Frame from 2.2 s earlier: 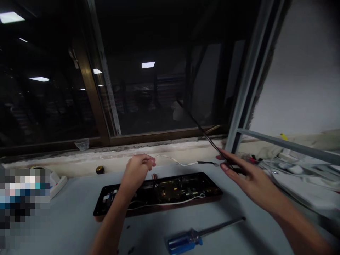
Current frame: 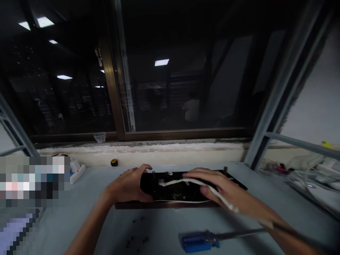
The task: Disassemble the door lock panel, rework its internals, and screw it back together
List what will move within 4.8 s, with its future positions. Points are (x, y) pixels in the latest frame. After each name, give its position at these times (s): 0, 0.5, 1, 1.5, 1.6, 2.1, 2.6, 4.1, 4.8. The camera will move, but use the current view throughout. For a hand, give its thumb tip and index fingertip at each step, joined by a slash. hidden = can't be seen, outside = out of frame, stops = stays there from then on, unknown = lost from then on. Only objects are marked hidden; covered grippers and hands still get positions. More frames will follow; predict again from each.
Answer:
black metal back plate: (181, 181) (185, 176) (186, 177) (188, 178) (189, 179) (182, 187) (182, 187) (179, 189) (178, 188)
white cable: (212, 190) (211, 196) (206, 202) (205, 202) (200, 205) (204, 206) stops
left hand: (150, 201)/(152, 170) (148, 198)/(147, 175) (148, 198)/(147, 177) (149, 201)/(147, 178) (150, 202)/(148, 179) (146, 204)/(145, 182) (148, 207)/(150, 181) (134, 178)/(134, 174) (131, 177)/(130, 178)
right hand: (195, 186)/(183, 177) (201, 204)/(203, 207) (203, 207)/(194, 205) (204, 214)/(206, 210) (201, 214)/(204, 217) (234, 171)/(226, 169) (223, 178)/(216, 171) (219, 182)/(213, 172) (220, 180)/(212, 178)

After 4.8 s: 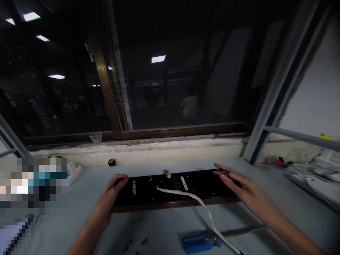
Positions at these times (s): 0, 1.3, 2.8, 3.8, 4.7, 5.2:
left hand: (127, 177)/(127, 178) (128, 181)/(129, 179) (124, 177)/(125, 176) (129, 180)/(125, 177) (132, 185)/(125, 173) (131, 181)/(126, 181)

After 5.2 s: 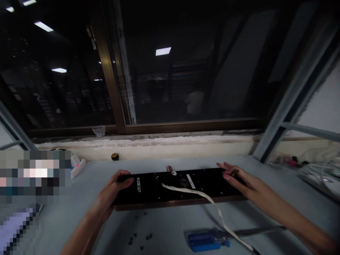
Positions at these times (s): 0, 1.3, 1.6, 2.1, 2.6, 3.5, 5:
black metal back plate: (180, 185) (178, 173) (180, 174) (179, 174) (179, 173) (181, 185) (180, 184)
left hand: (135, 176)/(130, 176) (116, 176)/(118, 178) (143, 202)/(153, 189) (141, 193)/(150, 182) (147, 194)/(153, 186) (131, 205)/(133, 171) (133, 199)/(135, 174)
right hand: (223, 177)/(218, 173) (233, 164)/(228, 168) (234, 164)/(231, 170) (233, 164)/(231, 170) (233, 164)/(230, 169) (231, 168)/(223, 169) (233, 172)/(232, 160)

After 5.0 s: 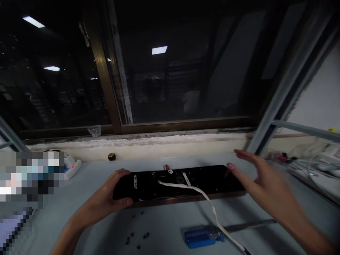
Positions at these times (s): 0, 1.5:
left hand: (130, 199)/(132, 173) (130, 178)/(131, 175)
right hand: (228, 169)/(227, 158) (248, 189)/(237, 180)

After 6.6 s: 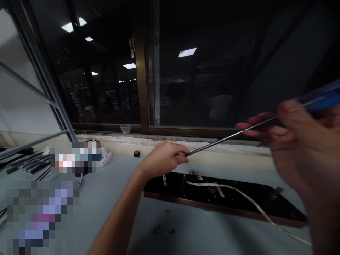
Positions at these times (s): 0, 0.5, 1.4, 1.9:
blue-handled screwdriver: (282, 117) (186, 140) (170, 145) (148, 142)
small black screw: (186, 154) (149, 181) (145, 187) hidden
left hand: (185, 159)/(195, 158) (145, 184)/(151, 186) (145, 188)/(149, 188) (144, 179)/(145, 173)
right hand: (267, 104)/(278, 109) (180, 134)/(183, 136) (159, 146)/(164, 145) (142, 149)/(142, 139)

